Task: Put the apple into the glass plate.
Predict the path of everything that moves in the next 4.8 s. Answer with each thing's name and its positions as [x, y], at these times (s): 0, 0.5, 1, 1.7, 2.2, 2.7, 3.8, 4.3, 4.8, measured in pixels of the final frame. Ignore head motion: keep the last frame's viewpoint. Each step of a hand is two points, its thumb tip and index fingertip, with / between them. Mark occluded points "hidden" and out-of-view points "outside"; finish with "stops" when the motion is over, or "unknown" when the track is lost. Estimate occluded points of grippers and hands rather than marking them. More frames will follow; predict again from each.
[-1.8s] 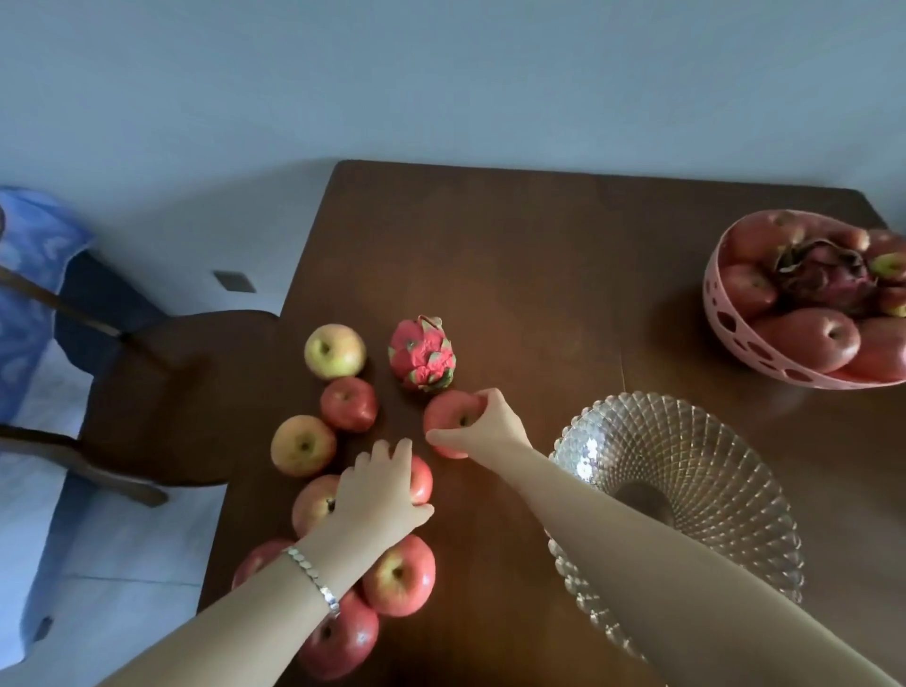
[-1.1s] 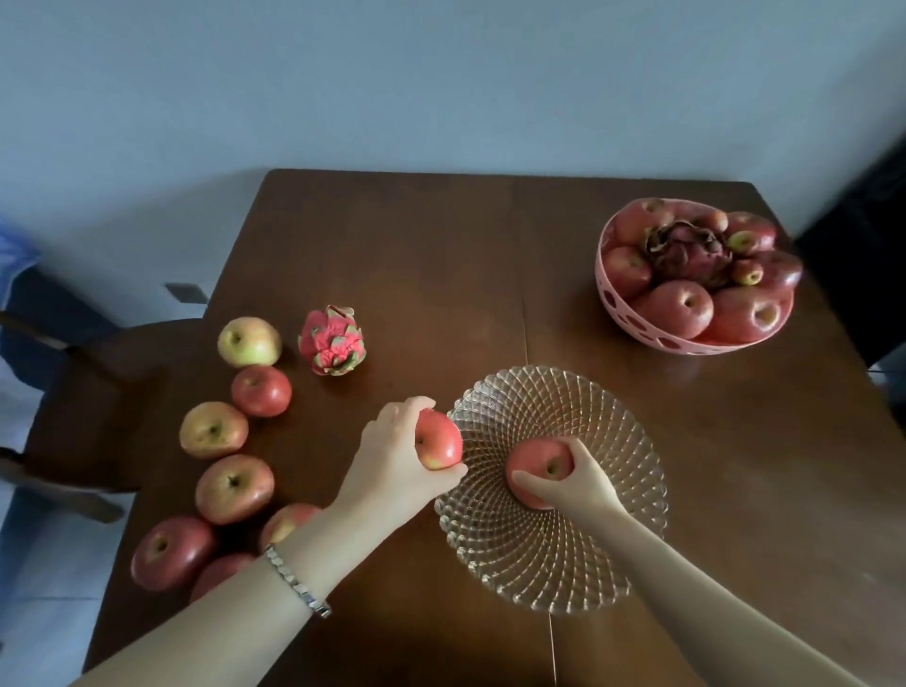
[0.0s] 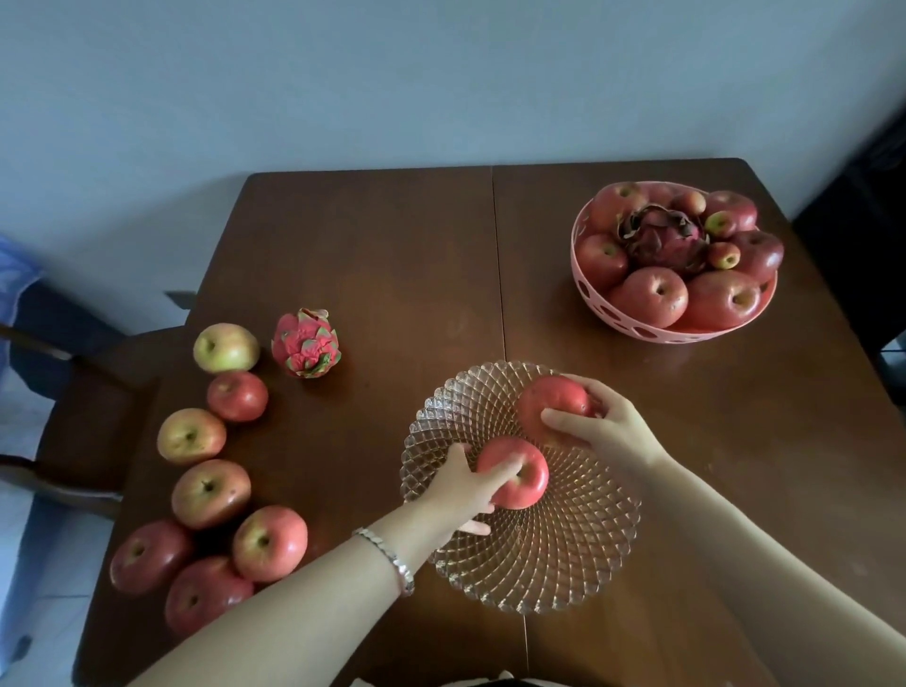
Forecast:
small red-orange apple: [553, 409] [522, 398] [518, 397] [513, 396] [504, 399] stops
red apple with yellow top: [269, 543] [269, 543] [269, 543] [269, 543] [314, 520] [586, 438] [574, 430] stops
large orange-red apple: [211, 493] [211, 493] [211, 493] [211, 493] [211, 493] [211, 493] [211, 493] [211, 493] [226, 478]
left hand: [525, 457]/[479, 443] [522, 461]/[492, 443] [524, 463]/[499, 440] [431, 468]/[417, 419] [337, 548]/[315, 473] [517, 482]/[478, 437] [519, 457]/[490, 444] [267, 510]/[250, 453] [234, 508]/[223, 444]
right hand: [537, 419]/[551, 379] [506, 402]/[508, 361] [513, 403]/[508, 368] [499, 392]/[504, 346] [351, 502]/[351, 461] [563, 431]/[589, 413] [554, 426]/[579, 393] [395, 480]/[387, 463] [189, 664]/[231, 555]

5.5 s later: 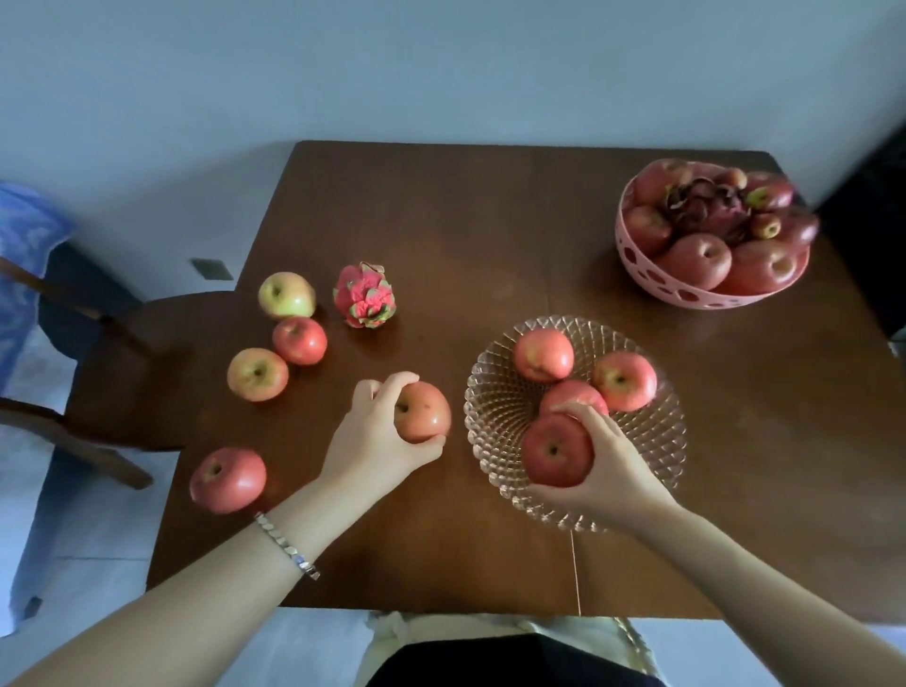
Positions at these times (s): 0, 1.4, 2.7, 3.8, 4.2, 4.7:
large dark red apple: [556, 449] hidden hidden [645, 440] stops
large orange-red apple: [420, 412] [643, 409] [626, 431] [576, 468] [592, 488] [592, 488]
dark red apple: [226, 479] [226, 479] [226, 479] [226, 479] [226, 479] [220, 451]
left hand: [444, 441]/[420, 373] [576, 380]/[562, 331] [624, 453]/[632, 385] [507, 411]/[537, 376] [283, 472]/[220, 424] [259, 459]/[217, 426]
right hand: [528, 494]/[543, 409] [612, 448]/[631, 364] [638, 392]/[601, 408] [548, 468]/[566, 452] [392, 438]/[387, 422] [257, 387]/[214, 355]

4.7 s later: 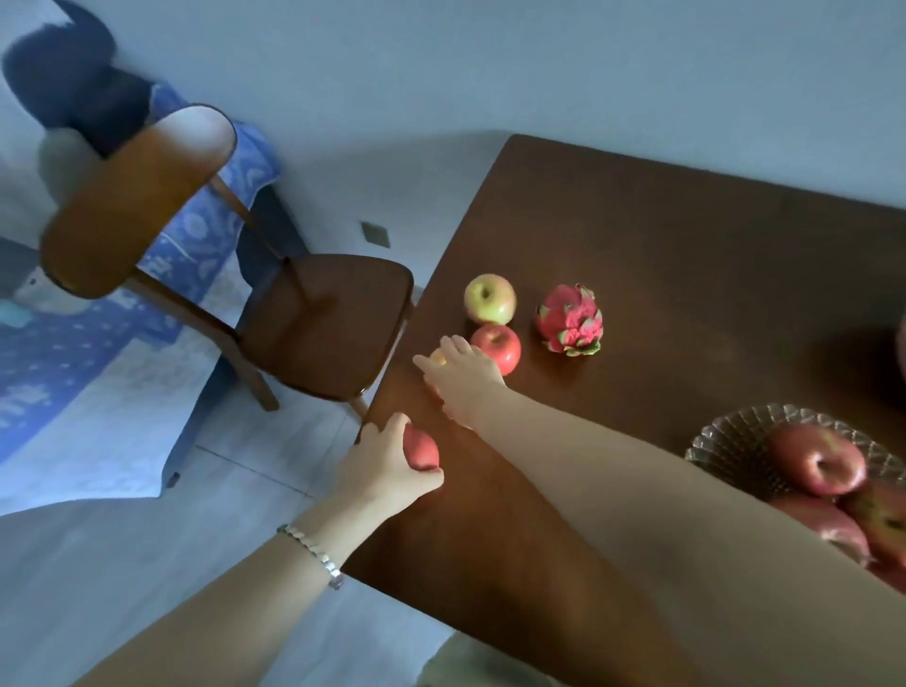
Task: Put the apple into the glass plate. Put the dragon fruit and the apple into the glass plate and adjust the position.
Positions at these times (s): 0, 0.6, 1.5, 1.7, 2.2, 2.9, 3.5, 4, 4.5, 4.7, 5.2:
pinkish red apple: [821, 527] [821, 527] [821, 527] [821, 527] [818, 537] [812, 544] stops
small red-orange apple: [818, 459] [818, 459] [818, 459] [818, 459] [818, 459] [821, 450] [819, 459] [841, 464] stops
dark red apple: [413, 448] [513, 449] [704, 525] [734, 498] [768, 484] [767, 480] [774, 479] [758, 474] stops
yellow-orange apple: [444, 368] [691, 445] [728, 556] [732, 559] [742, 553] stops
small red apple: [495, 347] [495, 347] [495, 347] [495, 347] [495, 347] [495, 347] [495, 347] [495, 347] [498, 350] [531, 364] [820, 519]
bright pink dragon fruit: [569, 320] [569, 320] [569, 320] [569, 320] [569, 320] [569, 320] [569, 320] [569, 320] [598, 346] [709, 369] outside
left hand: [445, 466]/[407, 417] [547, 474]/[512, 404] [733, 561]/[683, 468] [761, 531]/[705, 433] [785, 520]/[766, 444] [793, 506]/[767, 435] [798, 492]/[795, 449] [568, 343]/[576, 318] [512, 368]/[522, 320] [551, 385]/[550, 330] [851, 562]/[872, 481]
right hand: [448, 387]/[415, 345] [656, 477]/[683, 401] [734, 596]/[716, 509] [733, 606]/[724, 495] [819, 583]/[808, 525] [806, 445]/[818, 416] [827, 442]/[837, 422] [605, 307]/[637, 281] [577, 333]/[616, 317] [690, 368]/[738, 334] outside

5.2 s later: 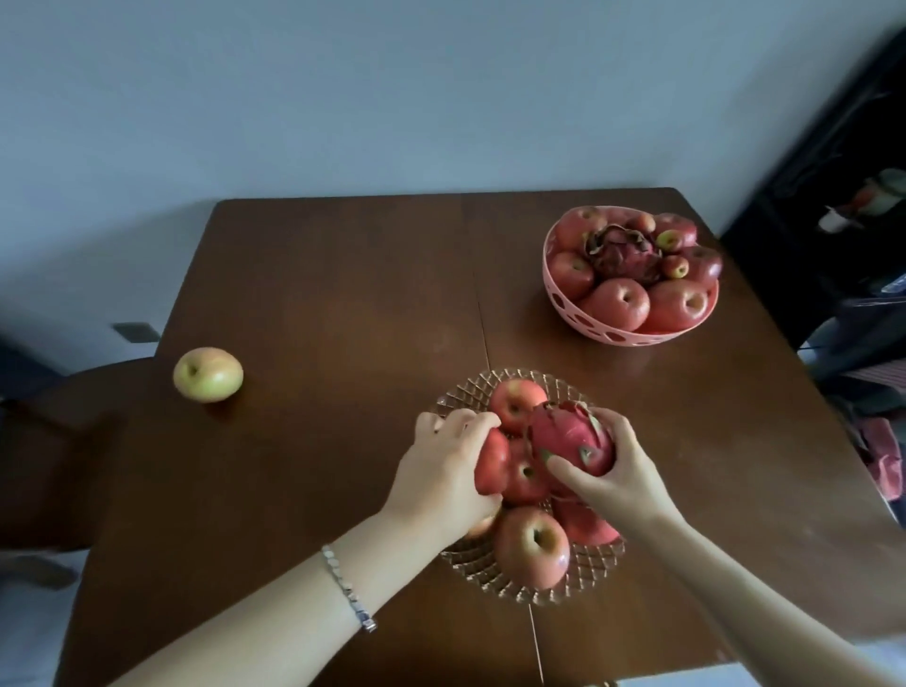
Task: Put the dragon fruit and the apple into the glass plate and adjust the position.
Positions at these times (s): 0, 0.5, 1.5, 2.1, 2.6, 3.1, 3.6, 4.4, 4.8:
small red apple: [484, 460] [516, 477] [507, 485] [507, 485] [507, 485] [507, 485] [507, 485] [502, 475] [500, 477]
yellow-green apple: [208, 374] [208, 374] [208, 374] [291, 365] [502, 404] [512, 409] [513, 407] [491, 406] [493, 405]
bright pink dragon fruit: [571, 442] [574, 444] [577, 439] [577, 439] [570, 450] [569, 455] [554, 448] [550, 456] [550, 456]
left hand: [505, 486]/[501, 415] [542, 498]/[522, 431] [301, 391]/[267, 338] [315, 382]/[281, 339] [529, 437]/[505, 363] [535, 428]/[540, 372] [534, 435]/[541, 380] [537, 496]/[501, 444] [536, 502]/[502, 447]
right hand: [544, 471]/[577, 414] [549, 442]/[587, 409] [447, 380]/[451, 357] [428, 384]/[426, 371] [546, 413]/[581, 401] [567, 434]/[587, 407] [571, 422]/[592, 420] [492, 431]/[485, 372] [499, 434]/[480, 379]

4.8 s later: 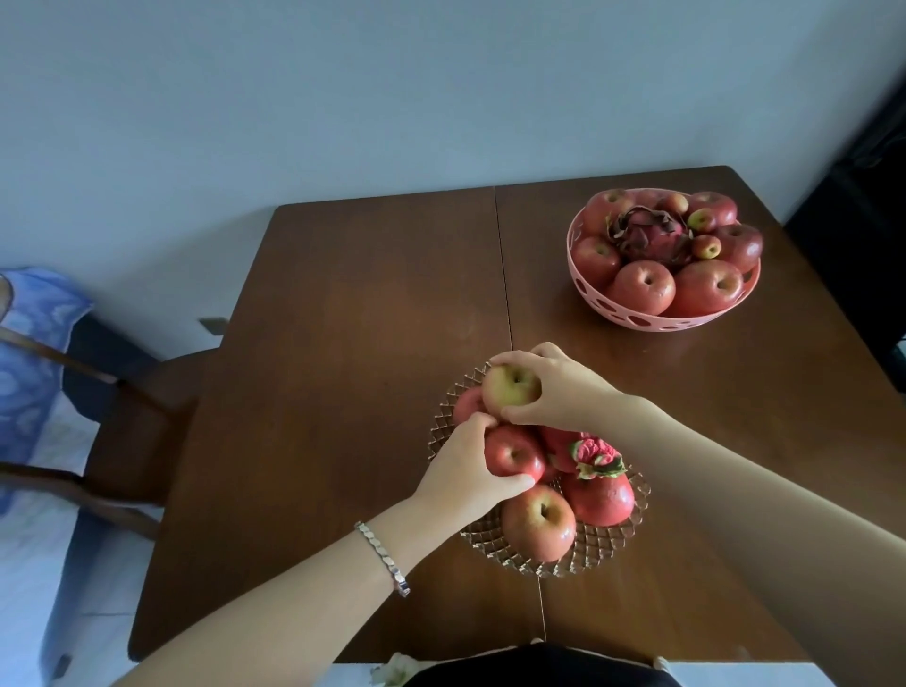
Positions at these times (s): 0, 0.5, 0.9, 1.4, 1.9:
patterned glass plate: [538, 466] [539, 464] [531, 444] [478, 304] [480, 300]
left hand: [534, 474]/[506, 422] [508, 426]/[426, 419] [500, 405]/[443, 394] [451, 250]/[422, 275] [447, 246]/[416, 273]
right hand: [501, 408]/[487, 357] [599, 392]/[617, 434] [588, 362]/[604, 398] [525, 232]/[545, 276] [542, 273]/[553, 296]

